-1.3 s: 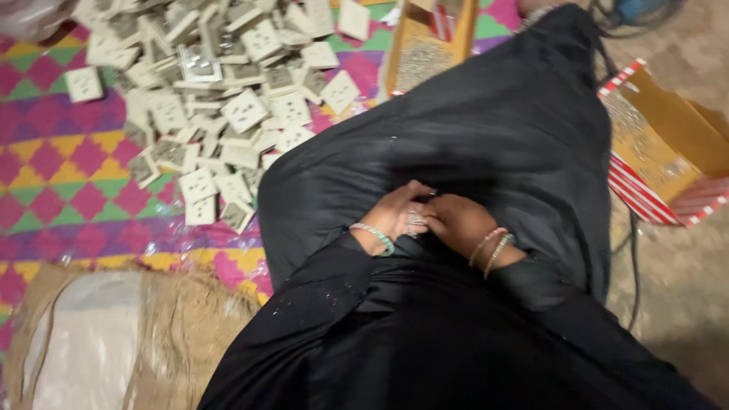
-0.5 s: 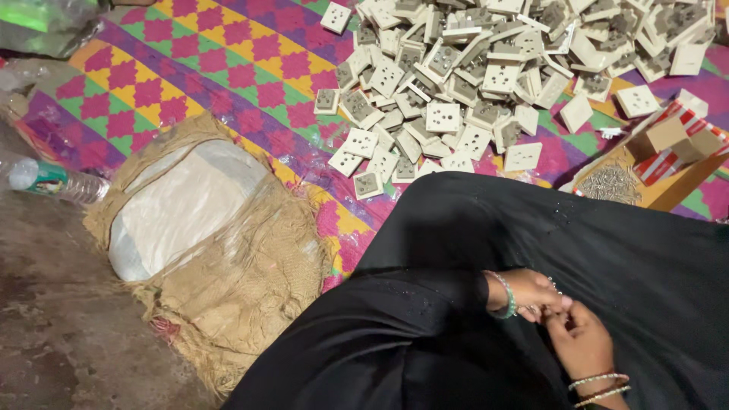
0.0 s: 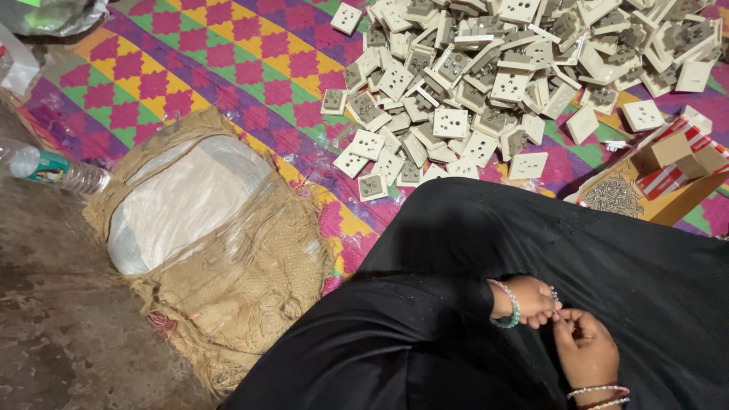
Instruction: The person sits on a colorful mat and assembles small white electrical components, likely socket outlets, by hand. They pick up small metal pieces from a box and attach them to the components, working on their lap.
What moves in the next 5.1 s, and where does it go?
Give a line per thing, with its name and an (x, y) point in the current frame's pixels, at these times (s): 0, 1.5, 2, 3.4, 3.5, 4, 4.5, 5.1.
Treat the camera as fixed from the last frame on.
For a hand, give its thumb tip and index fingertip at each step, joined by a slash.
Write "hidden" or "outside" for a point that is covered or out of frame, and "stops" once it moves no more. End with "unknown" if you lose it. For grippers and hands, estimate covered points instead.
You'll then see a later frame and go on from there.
left hand: (562, 307)/(552, 317) (563, 307)/(554, 314) (561, 305)/(554, 311) (564, 295)/(550, 303) (565, 294)/(551, 303) (565, 301)/(553, 306) (561, 303)/(549, 306) (563, 303)/(555, 303)

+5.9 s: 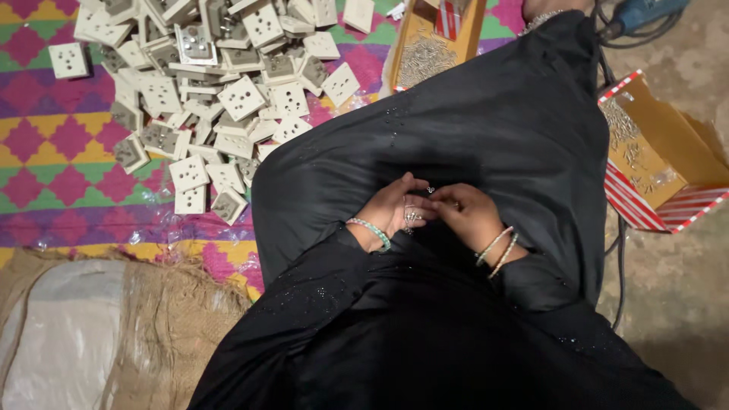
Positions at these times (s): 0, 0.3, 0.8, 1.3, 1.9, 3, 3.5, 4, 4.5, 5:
small metal terminal pin: hidden hidden hidden hidden hidden (437, 209) (436, 205) (437, 206) (451, 203) (462, 186)
left hand: (408, 173)/(429, 184) (414, 177)/(433, 184) (423, 194)/(429, 200) (428, 197)/(427, 204) (422, 210)/(427, 208) (429, 206)/(428, 210) (421, 197)/(426, 209) (427, 202)/(427, 216) (417, 185)/(431, 190) (423, 197)/(431, 206)
right hand: (436, 204)/(435, 197) (421, 227)/(419, 220) (435, 200)/(433, 199) (433, 209)/(429, 203) (437, 214)/(437, 208) (439, 214)/(439, 206) (442, 209)/(442, 202) (441, 209)/(443, 204) (451, 202)/(446, 196) (437, 205)/(431, 191)

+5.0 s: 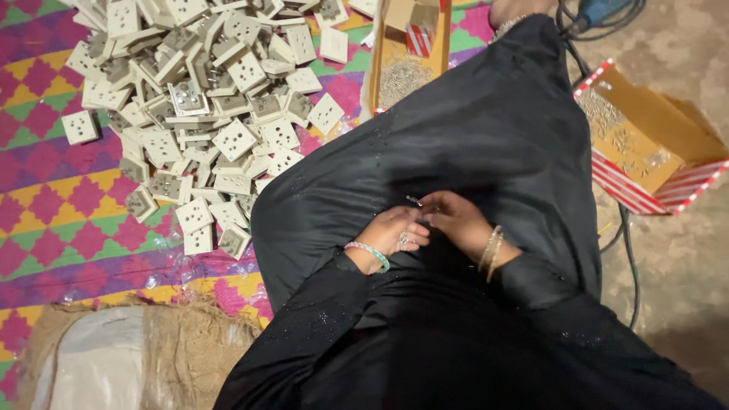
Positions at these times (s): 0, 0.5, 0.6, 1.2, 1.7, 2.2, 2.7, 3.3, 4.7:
handful of small metal screws: (404, 239) (417, 238) (421, 240) (415, 234) (410, 228) (407, 229) (407, 242) stops
small metal terminal pin: (448, 195) (456, 178) hidden hidden hidden hidden hidden hidden hidden
left hand: (413, 210)/(423, 218) (426, 211)/(435, 217) (432, 216)/(437, 222) (438, 222)/(442, 226) (408, 195)/(425, 201) (403, 197)/(427, 208) (422, 223)/(424, 222) (417, 215)/(422, 226) (409, 208)/(420, 219)
right hand: (427, 217)/(421, 204) (455, 162)/(443, 154) (460, 131)/(447, 125) (426, 29)/(416, 33) (433, 182)/(437, 177) (412, 240)/(414, 238) (427, 227)/(429, 223) (429, 226)/(428, 221) (433, 230)/(429, 223)

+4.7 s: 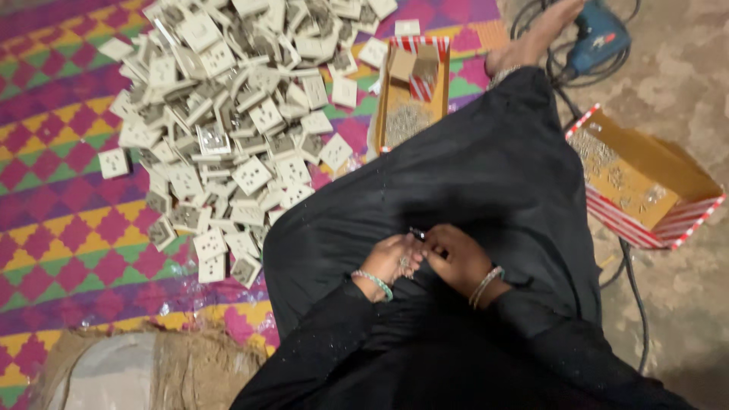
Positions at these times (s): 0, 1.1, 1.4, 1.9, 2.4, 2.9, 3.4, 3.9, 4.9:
small metal terminal pin: (425, 248) (424, 250) (440, 243) hidden hidden hidden hidden hidden hidden
left hand: (408, 237)/(419, 247) (418, 248)/(420, 252) (399, 229)/(414, 233) (400, 230)/(418, 233) (409, 244)/(417, 250) (416, 250)/(421, 258) (410, 248)/(415, 251) (407, 245)/(411, 251) (408, 241)/(413, 250)
right hand: (429, 256)/(426, 250) (429, 252)/(430, 249) (440, 243)/(435, 236) (410, 265)/(410, 261) (416, 249)/(418, 248) (423, 247)/(422, 241) (422, 252)/(417, 246) stops

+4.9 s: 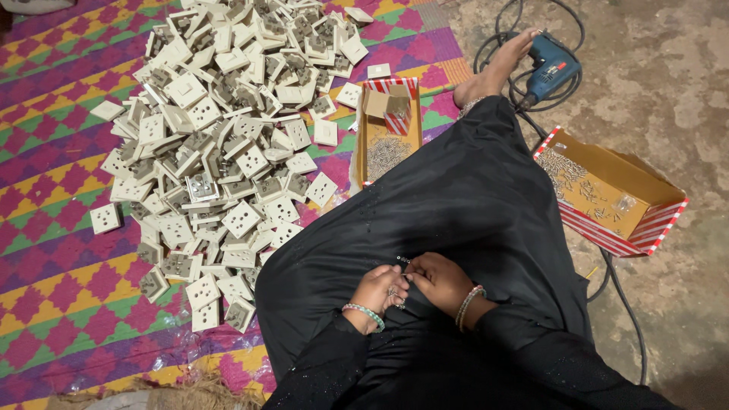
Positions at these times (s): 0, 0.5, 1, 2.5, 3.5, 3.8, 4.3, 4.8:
left hand: (398, 267)/(403, 276) (398, 268)/(405, 272) (393, 260)/(401, 262) (401, 270)/(406, 270) (411, 274)/(415, 284) (411, 272)/(417, 283) (415, 276)/(415, 282) (404, 267)/(411, 279)

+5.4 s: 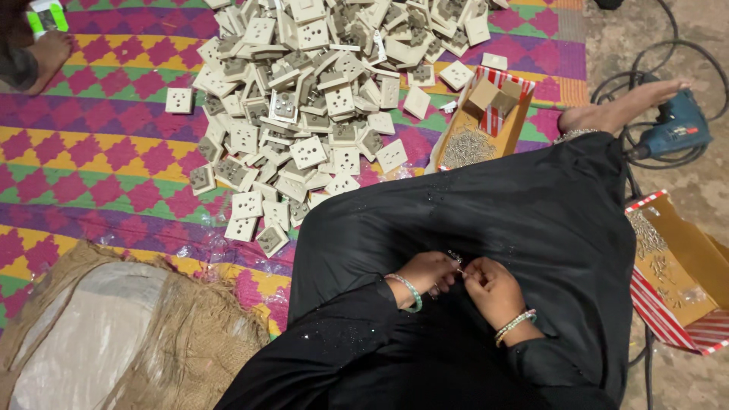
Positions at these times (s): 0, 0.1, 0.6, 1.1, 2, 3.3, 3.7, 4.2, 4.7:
handful of small metal screws: (437, 288) (435, 289) (436, 289) (435, 288) (442, 284) (438, 297) (437, 297) (435, 300) (435, 304)
left hand: (455, 261)/(456, 271) (458, 266)/(457, 280) (453, 268)/(455, 274) (450, 261)/(457, 268) (449, 254)/(462, 266) (452, 275)/(458, 283) (455, 277)/(455, 285) (453, 286)/(453, 287) (449, 279)/(451, 289)
right hand: (470, 277)/(471, 272) (470, 278)/(471, 272) (468, 280)/(470, 276) (471, 282)/(472, 278) (451, 294)/(453, 291) (458, 286)/(462, 283) stops

